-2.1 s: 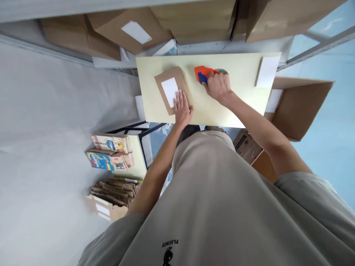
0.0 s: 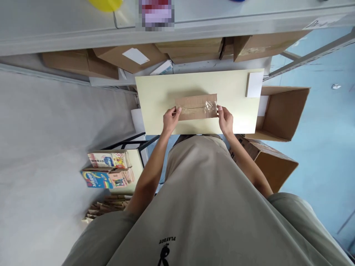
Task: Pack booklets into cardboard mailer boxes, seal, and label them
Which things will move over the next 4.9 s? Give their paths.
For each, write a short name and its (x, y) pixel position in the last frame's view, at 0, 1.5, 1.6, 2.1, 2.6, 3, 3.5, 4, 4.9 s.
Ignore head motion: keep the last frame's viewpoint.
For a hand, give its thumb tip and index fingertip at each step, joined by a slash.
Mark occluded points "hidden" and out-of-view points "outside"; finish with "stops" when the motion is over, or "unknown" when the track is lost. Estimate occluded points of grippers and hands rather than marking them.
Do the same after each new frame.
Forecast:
small brown cardboard mailer box: (196, 106) (193, 115) (197, 111) (210, 102) (212, 98) stops
white adhesive label with yellow corner: (255, 84) (255, 84) (255, 84) (255, 84) (255, 84) (255, 84) (255, 84) (261, 79) (266, 70)
left hand: (180, 106)/(180, 113) (186, 114)/(186, 114) (186, 116)/(187, 111) (193, 119)/(193, 112) (199, 114)/(199, 107) (210, 113)/(210, 108) (218, 109)/(216, 106) (241, 100)/(245, 91) (258, 87)/(251, 79)
right hand: (220, 105)/(213, 108) (211, 116)/(213, 124) (212, 119)/(213, 120) (224, 116)/(224, 107) (244, 90)/(247, 72) (242, 91)/(248, 71) (243, 102)/(242, 82) (264, 63)/(258, 59) (268, 47)/(256, 60)

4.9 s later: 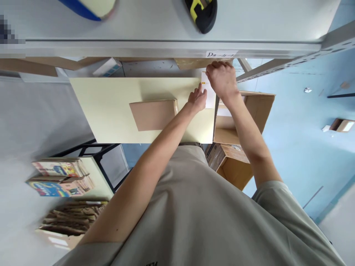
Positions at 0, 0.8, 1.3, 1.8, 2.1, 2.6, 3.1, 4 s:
white adhesive label with yellow corner: (209, 89) (209, 82) (227, 75) (174, 131) (148, 142) (79, 155) (55, 155) (25, 162)
left hand: (214, 99)/(209, 88) (219, 105)/(211, 90) (215, 108)/(212, 89) (165, 149)/(163, 148) (144, 157)/(142, 156) (69, 173)/(83, 168) (42, 171)/(58, 170) (32, 170)/(50, 165)
right hand: (203, 64)/(203, 73) (206, 64)/(203, 68) (236, 79)/(231, 84) (184, 118)/(192, 119) (159, 130)/(173, 128) (89, 143)/(115, 137) (69, 143)/(91, 138) (57, 147)/(72, 144)

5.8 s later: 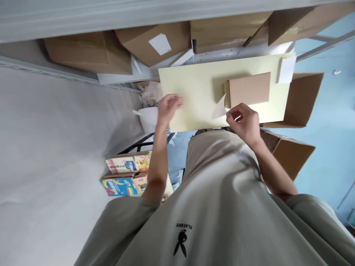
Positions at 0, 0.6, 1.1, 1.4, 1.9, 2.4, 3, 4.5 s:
white adhesive label with yellow corner: (220, 108) (260, 87) (269, 93) (268, 94) (255, 107) (256, 93) (244, 89) (242, 90)
left hand: (182, 95)/(177, 97) (251, 92)/(240, 100) (266, 94)/(254, 103) (260, 94)/(249, 102) (247, 97)/(238, 105) (245, 91)/(238, 98) (234, 90)/(233, 93) (229, 91)/(228, 94)
right hand: (227, 115)/(228, 118) (243, 114)/(241, 114) (279, 88)/(276, 91) (279, 90)/(277, 94) (269, 119)/(268, 122) (269, 89)/(267, 96) (255, 84)/(253, 90) (253, 92)/(248, 91)

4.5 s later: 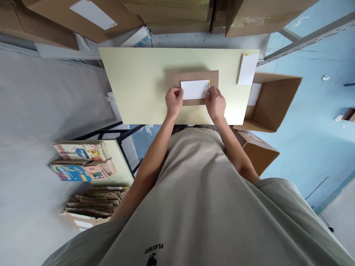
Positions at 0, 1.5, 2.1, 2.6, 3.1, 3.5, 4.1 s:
small brown cardboard mailer box: (196, 88) (196, 88) (196, 88) (196, 88) (200, 91) (203, 108) (204, 133)
white adhesive label with yellow corner: (195, 89) (196, 88) (196, 87) (195, 89) (196, 80) hidden hidden
left hand: (182, 88)/(181, 91) (183, 87)/(181, 91) (184, 93)/(181, 88) (181, 95)/(174, 90) (179, 103)/(175, 101) (184, 104)/(178, 102) (186, 122)/(183, 117)
right hand: (205, 94)/(204, 91) (192, 97)/(188, 87) (189, 97)/(184, 84) (208, 102)/(206, 89) (215, 102)/(214, 97) (220, 100)/(222, 100) (219, 138)/(220, 125)

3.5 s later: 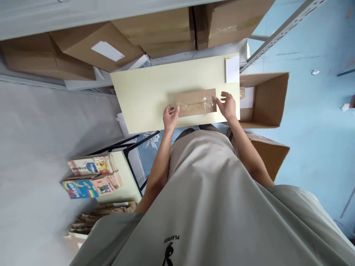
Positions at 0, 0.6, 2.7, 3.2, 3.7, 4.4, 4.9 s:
small brown cardboard mailer box: (195, 103) (199, 122) (236, 109) (229, 101) (244, 96) hidden hidden
left hand: (180, 105)/(175, 106) (183, 119)/(180, 117) unknown
right hand: (210, 95)/(214, 97) (215, 128)/(215, 119) (239, 109)/(240, 109) (232, 101)/(233, 100) (250, 110)/(247, 110) (273, 92)/(262, 87) (157, 165)/(151, 158)

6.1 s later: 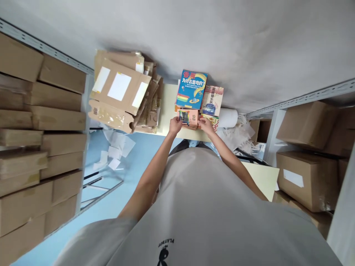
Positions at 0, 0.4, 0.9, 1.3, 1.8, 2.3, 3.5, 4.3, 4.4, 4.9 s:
small pink booklet: (190, 118) (189, 119) (192, 124) (210, 145) (239, 189) (272, 219) (274, 235) (272, 239) (272, 236) (281, 245)

